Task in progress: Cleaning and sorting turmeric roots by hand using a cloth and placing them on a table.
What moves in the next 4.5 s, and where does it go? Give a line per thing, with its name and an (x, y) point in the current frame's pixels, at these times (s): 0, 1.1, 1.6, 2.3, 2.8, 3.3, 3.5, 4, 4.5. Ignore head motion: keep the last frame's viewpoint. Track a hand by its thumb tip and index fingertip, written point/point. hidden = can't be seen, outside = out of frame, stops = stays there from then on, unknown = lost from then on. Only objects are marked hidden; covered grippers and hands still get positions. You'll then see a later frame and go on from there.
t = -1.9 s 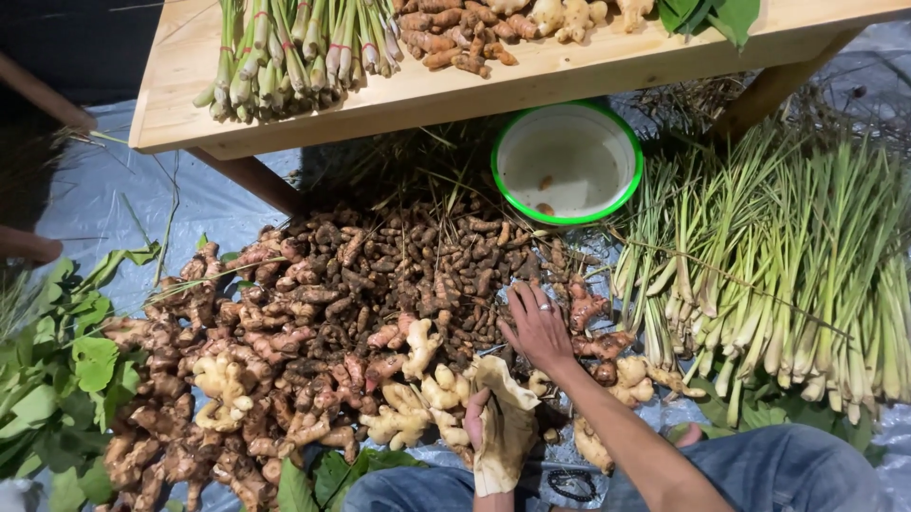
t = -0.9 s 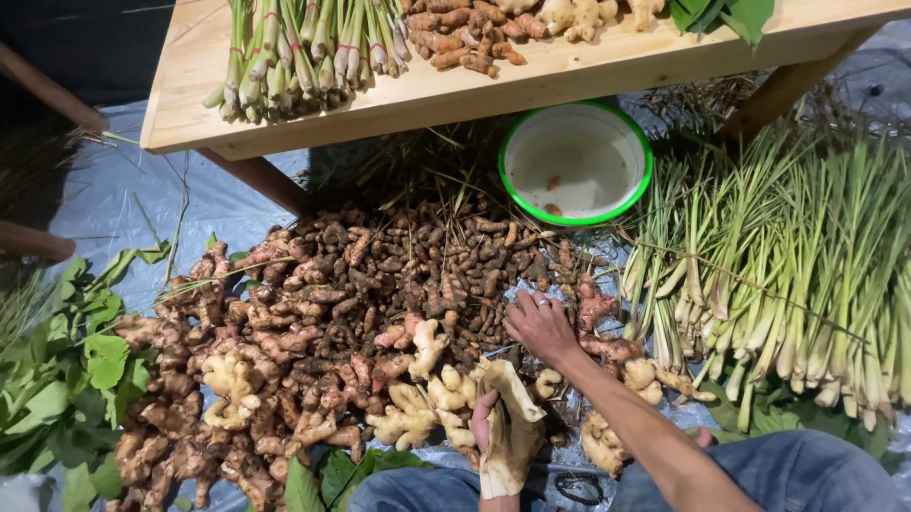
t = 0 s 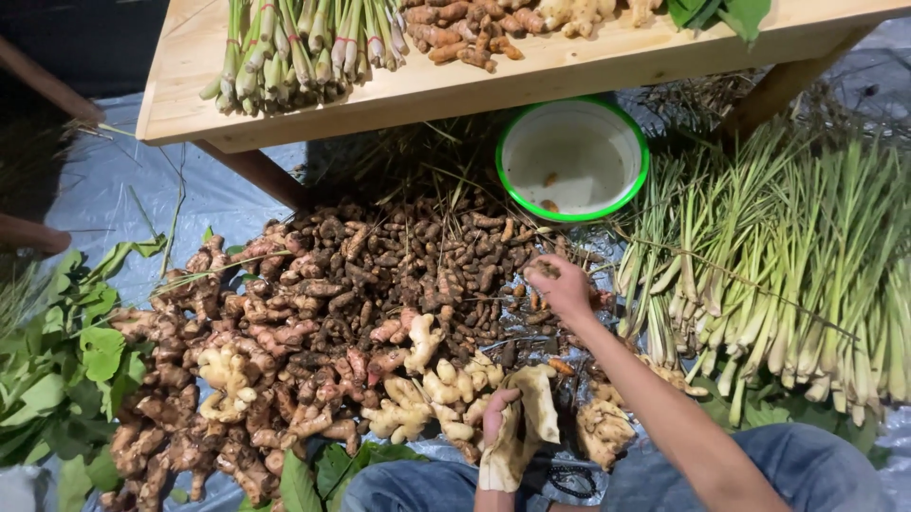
stained beige cloth: (518, 424) (520, 391) (485, 414) (509, 462) (510, 441) (477, 413) stops
small pale ginger piece: (537, 371) (537, 371) (537, 371) (537, 371) (537, 371) (537, 371) (506, 322) (518, 238) (518, 238)
left hand: (516, 393)/(529, 381) (510, 352)/(521, 336) (468, 377)/(487, 349) (493, 414)/(511, 398) (476, 410)/(495, 393) (444, 394)/(459, 379) stops
right hand: (530, 274)/(529, 265) (595, 330)/(590, 331) (526, 357)/(524, 344) (524, 406)/(524, 408) (537, 346)/(531, 337) (544, 320)/(497, 304) (523, 314)/(512, 312) (531, 295)/(528, 286) (502, 318)/(503, 297)

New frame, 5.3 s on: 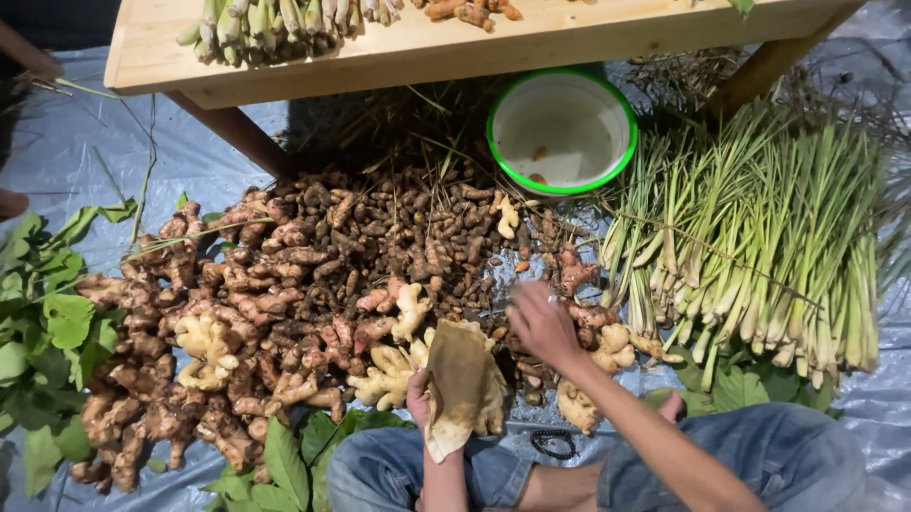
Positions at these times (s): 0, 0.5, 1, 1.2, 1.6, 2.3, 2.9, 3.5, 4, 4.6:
stained beige cloth: (460, 384) (440, 392) stops
left hand: (426, 373)/(438, 359) (407, 380)/(423, 357) (411, 378)/(426, 355) (412, 380)/(428, 356) (415, 378)/(431, 354) (419, 376)/(435, 354) stops
right hand: (508, 307)/(513, 294) (484, 303)/(492, 281) (489, 307)/(492, 294) (507, 328)/(505, 314) (495, 322)/(492, 296) (507, 372)/(510, 337) (506, 365)/(509, 333) (501, 347)/(503, 322) (492, 317)/(495, 295) (519, 328)/(484, 327)

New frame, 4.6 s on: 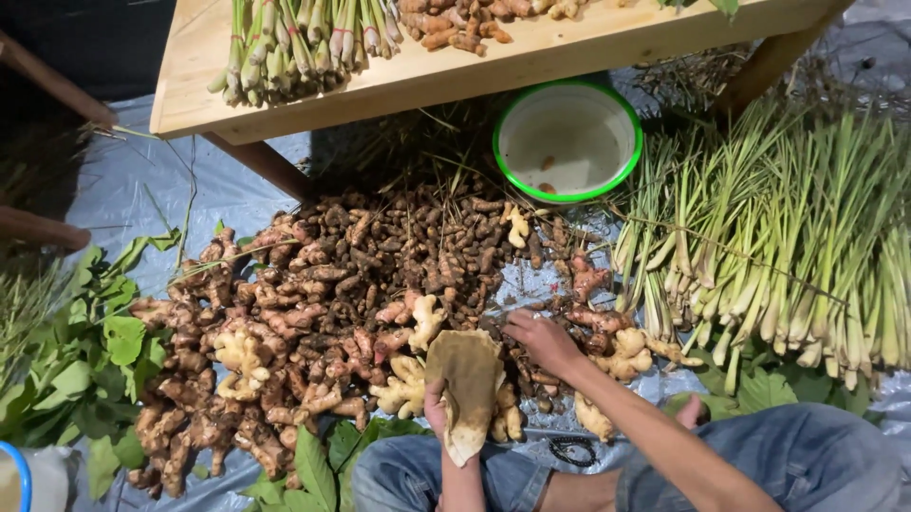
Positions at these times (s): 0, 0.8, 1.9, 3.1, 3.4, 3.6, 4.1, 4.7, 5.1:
stained beige cloth: (465, 390) (468, 388) (467, 385) (468, 385) (467, 384) (467, 381) (469, 380) (464, 368) (464, 369)
left hand: (442, 375)/(454, 354) (443, 379)/(456, 354) (442, 376)/(457, 353) (442, 376)/(458, 357) (441, 377)/(458, 357) (441, 375)/(459, 357) (442, 370)/(461, 352) (429, 354)/(449, 339) (432, 352)/(453, 338)
right hand: (536, 327)/(502, 327) (487, 294)/(493, 278) (490, 302)/(487, 295) (515, 348)/(511, 326) (512, 352)/(512, 326) (511, 319)/(520, 296) (518, 341)/(518, 332) (564, 329)/(551, 314) (514, 358)/(515, 331)

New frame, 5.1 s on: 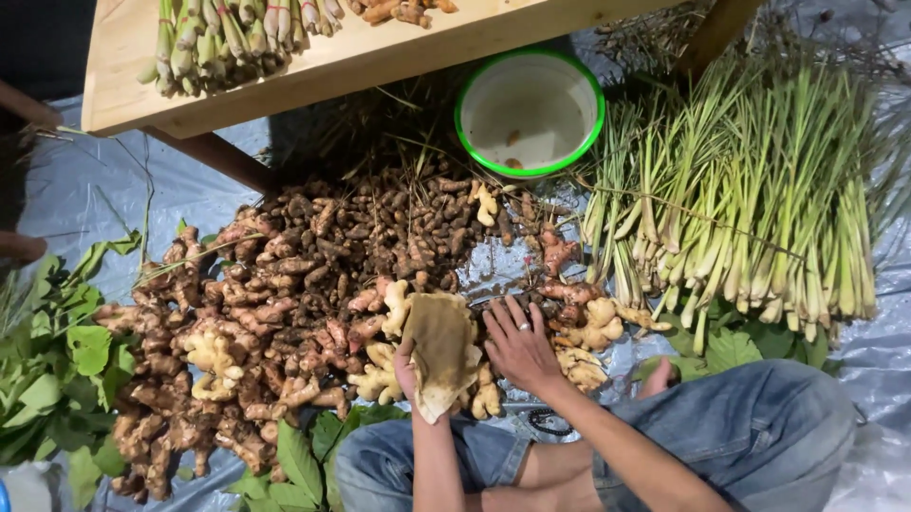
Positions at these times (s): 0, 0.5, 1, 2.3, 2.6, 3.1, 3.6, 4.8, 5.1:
right hand: (487, 337)/(486, 310) (491, 324)/(486, 302) (543, 291)/(530, 279) (521, 347)/(524, 308) (494, 353)/(502, 305) (506, 342)/(515, 303) (515, 335)/(516, 328) (511, 316)/(500, 309) (516, 311)/(509, 299)

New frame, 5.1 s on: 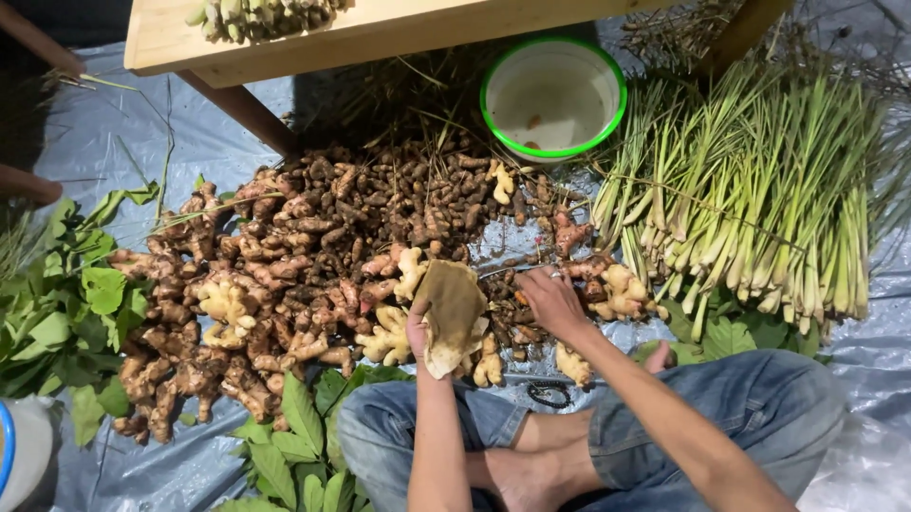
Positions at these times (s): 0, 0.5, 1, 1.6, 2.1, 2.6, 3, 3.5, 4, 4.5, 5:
stained beige cloth: (450, 316) (477, 326) (513, 344) (525, 342) (529, 346) (530, 352) (529, 351) (531, 345) (532, 340) (525, 339) (525, 335)
small turmeric root: (522, 296) (512, 297) hidden hidden hidden hidden hidden hidden hidden hidden (541, 304)
left hand: (434, 299)/(448, 287) (464, 307)/(479, 288) (497, 314)/(508, 304) (502, 316)/(516, 305) (512, 317)/(529, 307) (517, 316)/(532, 303) (516, 321)/(528, 319) (520, 324)/(529, 325) (529, 325)/(527, 317) (541, 318)/(530, 305) (528, 318)/(517, 306)
right hand: (523, 290)/(518, 277) (519, 303)/(514, 290) (532, 308)/(524, 296) (536, 314)/(533, 302) (545, 302)/(545, 292) (546, 305)/(541, 294) (553, 305)/(548, 290) (545, 307)/(548, 297) (544, 305)/(546, 299) (545, 303)/(543, 306) (554, 299)/(553, 270)

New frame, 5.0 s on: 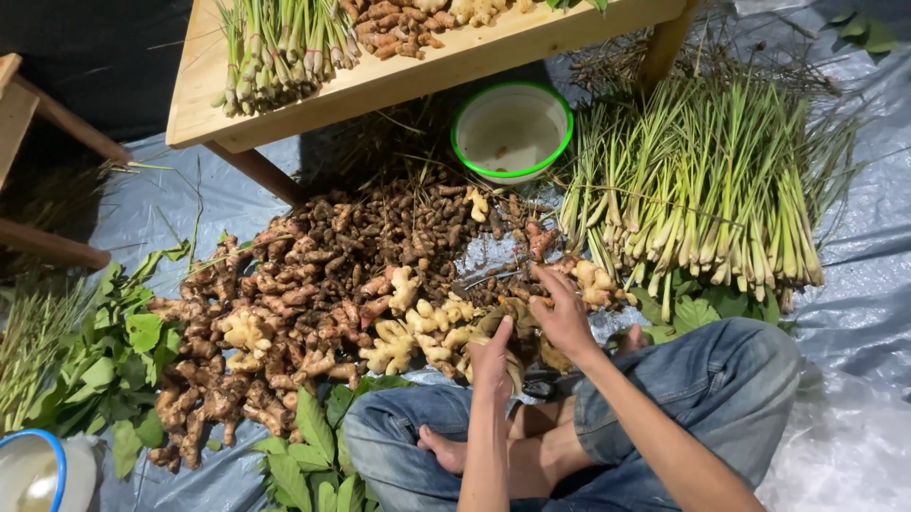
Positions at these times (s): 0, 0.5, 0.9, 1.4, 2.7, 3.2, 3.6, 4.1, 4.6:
left hand: (510, 317)/(501, 310) (515, 319)/(504, 309) (507, 317)/(501, 309) (500, 306)/(479, 314) (505, 322)/(503, 318) (502, 321)/(496, 322) (493, 308)/(473, 322) (504, 316)/(499, 316) (510, 314)/(502, 315)
right hand: (529, 298)/(526, 274) (517, 316)/(508, 304) (516, 315)/(513, 305) (518, 311)/(514, 302) (512, 312)/(513, 331) (513, 322)/(505, 329) (522, 305)/(512, 317) (514, 307)/(513, 326) (513, 311)/(511, 332)

